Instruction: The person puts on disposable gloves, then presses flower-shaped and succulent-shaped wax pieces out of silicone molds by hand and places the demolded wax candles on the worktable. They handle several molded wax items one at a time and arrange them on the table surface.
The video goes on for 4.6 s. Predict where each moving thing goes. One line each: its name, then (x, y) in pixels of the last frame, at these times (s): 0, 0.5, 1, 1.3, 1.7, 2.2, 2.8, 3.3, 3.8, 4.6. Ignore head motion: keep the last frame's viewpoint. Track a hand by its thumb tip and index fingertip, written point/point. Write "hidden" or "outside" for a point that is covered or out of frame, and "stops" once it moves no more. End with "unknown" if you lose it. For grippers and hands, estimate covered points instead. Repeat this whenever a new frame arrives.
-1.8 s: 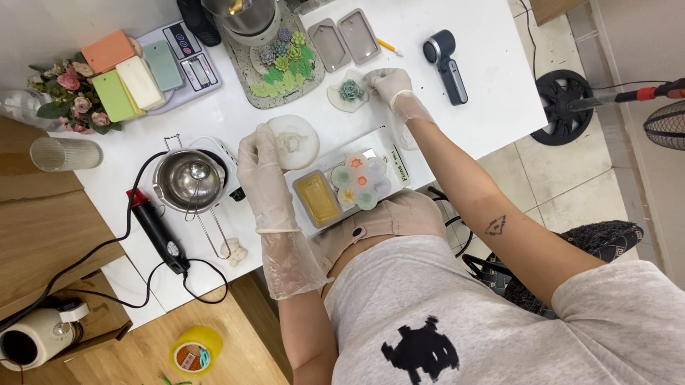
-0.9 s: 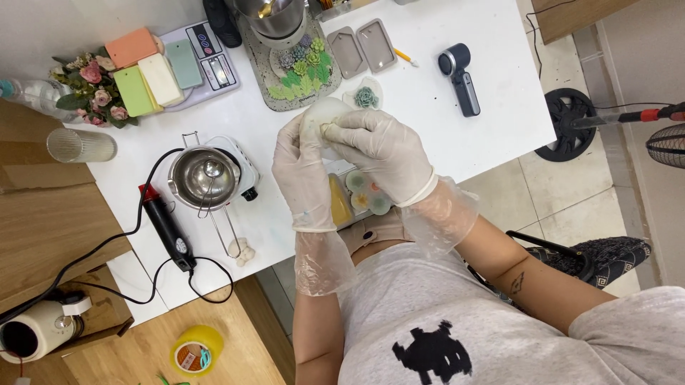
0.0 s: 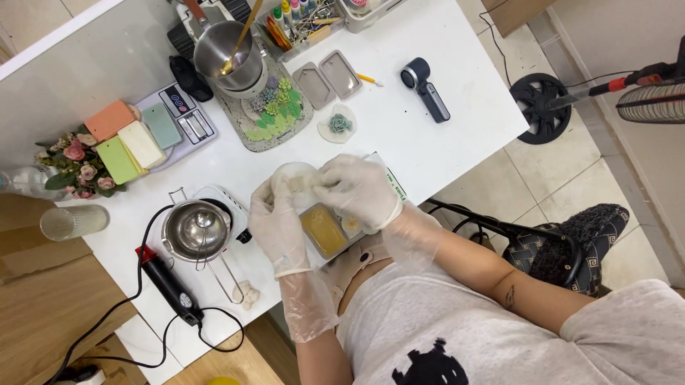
round translucent white silicone mold: (295, 185) (271, 189) (276, 189) (277, 190) (281, 182) (313, 187) (312, 205) (318, 217) (319, 210) (292, 196)
left hand: (282, 180)/(278, 180) (254, 189)/(255, 187) (256, 189)/(259, 186) (258, 190)/(259, 186) (265, 188)/(261, 175) (307, 176)/(281, 165) (283, 176)/(300, 192) (294, 176)/(307, 200) (298, 174)/(305, 198) (262, 179)/(276, 191)
right hand: (320, 185)/(321, 177) (354, 118)/(356, 118) (351, 114)/(350, 113) (349, 114)/(355, 114) (350, 99)/(352, 104) (316, 182)/(300, 153) (317, 206)/(306, 189) (317, 210)/(309, 196) (322, 205)/(314, 188) (355, 112)/(359, 108)

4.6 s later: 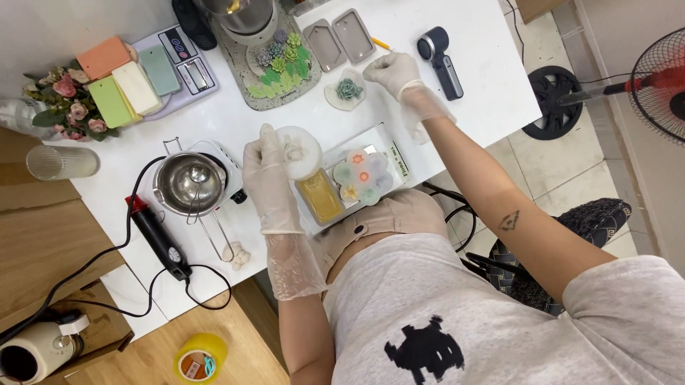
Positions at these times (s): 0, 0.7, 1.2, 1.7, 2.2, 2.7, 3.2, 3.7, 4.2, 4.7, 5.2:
round translucent white silicone mold: (295, 152) (292, 149) (305, 140) (297, 155) (297, 160) (298, 156) (295, 152) (291, 142) (293, 148) (301, 152) (280, 151)
left hand: (265, 131)/(279, 145) (257, 139)/(271, 137) (278, 132)/(289, 129) (272, 137)/(285, 144) (274, 139)/(291, 147) (271, 137)/(281, 135) (269, 135)/(285, 135) (269, 139)/(281, 138) (274, 142)/(280, 140) (276, 128)/(286, 130) (254, 136)/(262, 134)
right hand: (366, 74)/(370, 71) (357, 79)/(362, 78) (339, 108)/(334, 92) (308, 163)/(298, 144) (296, 165)/(290, 144) (294, 164)/(291, 139) (294, 158)/(294, 137) (294, 158)/(288, 140) (296, 164)/(291, 148) (306, 156)/(310, 147) (362, 69)/(366, 66)

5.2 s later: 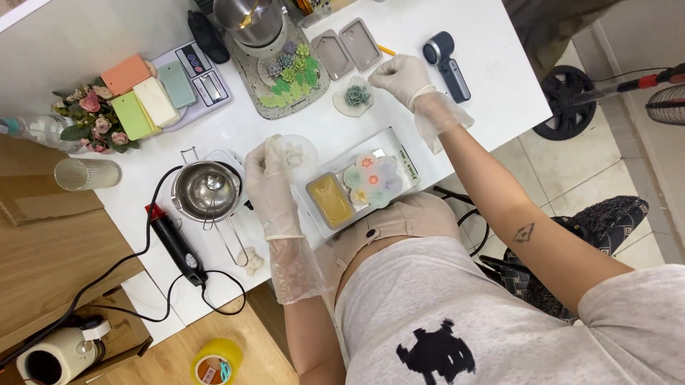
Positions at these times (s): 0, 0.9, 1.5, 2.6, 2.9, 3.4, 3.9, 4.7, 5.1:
round translucent white silicone mold: (293, 158) (295, 149) (304, 153) (302, 161) (301, 162) (313, 157) (316, 158) (275, 184) (287, 170)
left hand: (269, 144)/(276, 141) (282, 147)/(279, 148) (300, 143)/(295, 138) (300, 151)/(295, 155) (295, 151)/(294, 159) (312, 148)/(303, 153) (313, 146)/(303, 153) (256, 180)/(259, 186) (271, 175)/(261, 171)
right hand: (371, 78)/(375, 75) (316, 144)/(308, 110) (314, 141)/(300, 104) (314, 173)/(310, 153) (316, 178)/(309, 151) (325, 167)/(324, 150) (327, 162)/(327, 151) (372, 92)/(378, 94) (371, 89)/(380, 86)

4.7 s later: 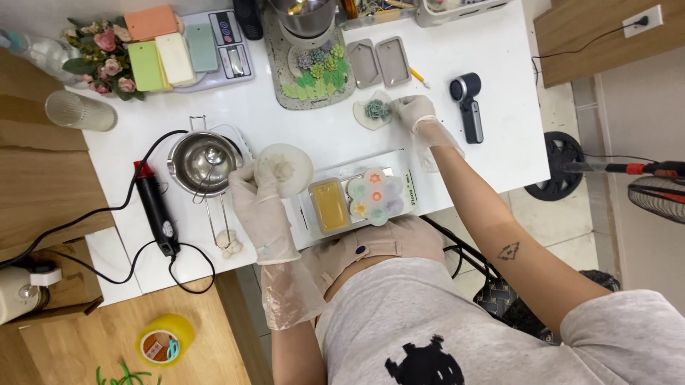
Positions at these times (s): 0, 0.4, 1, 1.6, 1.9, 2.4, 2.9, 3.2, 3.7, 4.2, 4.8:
round translucent white silicone mold: (285, 169) (302, 158) (329, 162) (321, 132) (322, 132) (328, 127) stops
left hand: (267, 160)/(267, 167) (286, 158)/(275, 152) (312, 162)/(304, 162) (199, 265)/(236, 212) (223, 277)/(274, 239) unknown
right hand: (389, 106)/(393, 109) (389, 103)/(397, 103) (345, 202)/(317, 132) (324, 153)/(305, 117) (320, 152)/(305, 124) (322, 137)/(305, 99) (350, 128)/(338, 90) (353, 126)/(339, 88) (344, 133)/(329, 97) (352, 129)/(340, 92) (426, 113)/(434, 82)

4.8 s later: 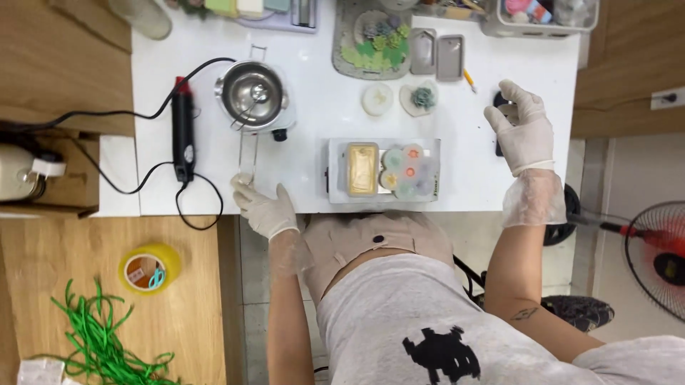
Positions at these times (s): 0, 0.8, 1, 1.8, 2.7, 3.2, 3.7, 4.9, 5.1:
small cream wax figure: (243, 182) (248, 200) (289, 222) (450, 140) (368, 107) (429, 109) stops
left hand: (283, 186)/(238, 186) (261, 198)/(246, 202) (301, 220)/(281, 221) (445, 179)/(407, 117) (331, 221)/(275, 202) (346, 186)/(320, 158) (396, 155)/(385, 141) (418, 181)/(408, 147) (419, 183)/(409, 148)
right hand: (485, 114)/(502, 86) (508, 125)/(518, 105) (484, 130)/(486, 106) (470, 131)/(453, 119) (370, 118)/(366, 85) (434, 112)/(446, 79) (498, 212)/(500, 200) (426, 199)/(449, 182) (453, 201)/(475, 210)

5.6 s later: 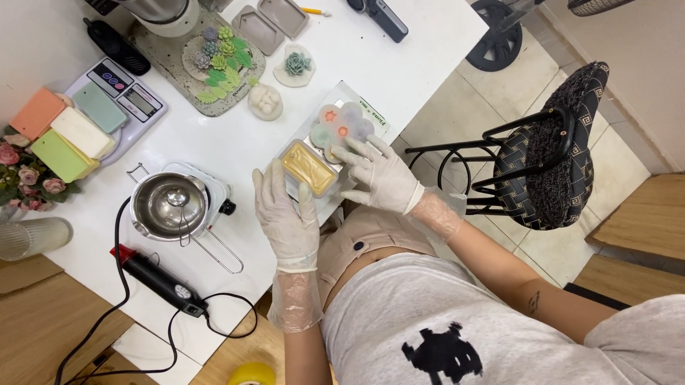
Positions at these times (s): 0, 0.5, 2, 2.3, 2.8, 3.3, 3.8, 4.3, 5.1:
multi-cavity flower silicone mold with colored wax: (341, 132) (344, 132) (330, 67) (307, 89) (259, 120) (238, 103) (219, 113) (214, 108) (153, 78)
left hand: (308, 185)/(276, 163) (312, 136)/(290, 123) (299, 46)/(297, 54) (269, 67)/(273, 74) (208, 91)/(230, 99) (162, 107)/(199, 98) (203, 112)/(232, 122) (188, 116)/(223, 131) (169, 122)/(200, 114)
right hand: (345, 196)/(364, 181) (365, 129)/(373, 106) (334, 41)/(313, 49) (312, 33)/(289, 55) (263, 34)/(247, 65) (254, 68)/(232, 47) (248, 65)/(232, 52) (250, 61)/(234, 57) (225, 95)/(219, 90)

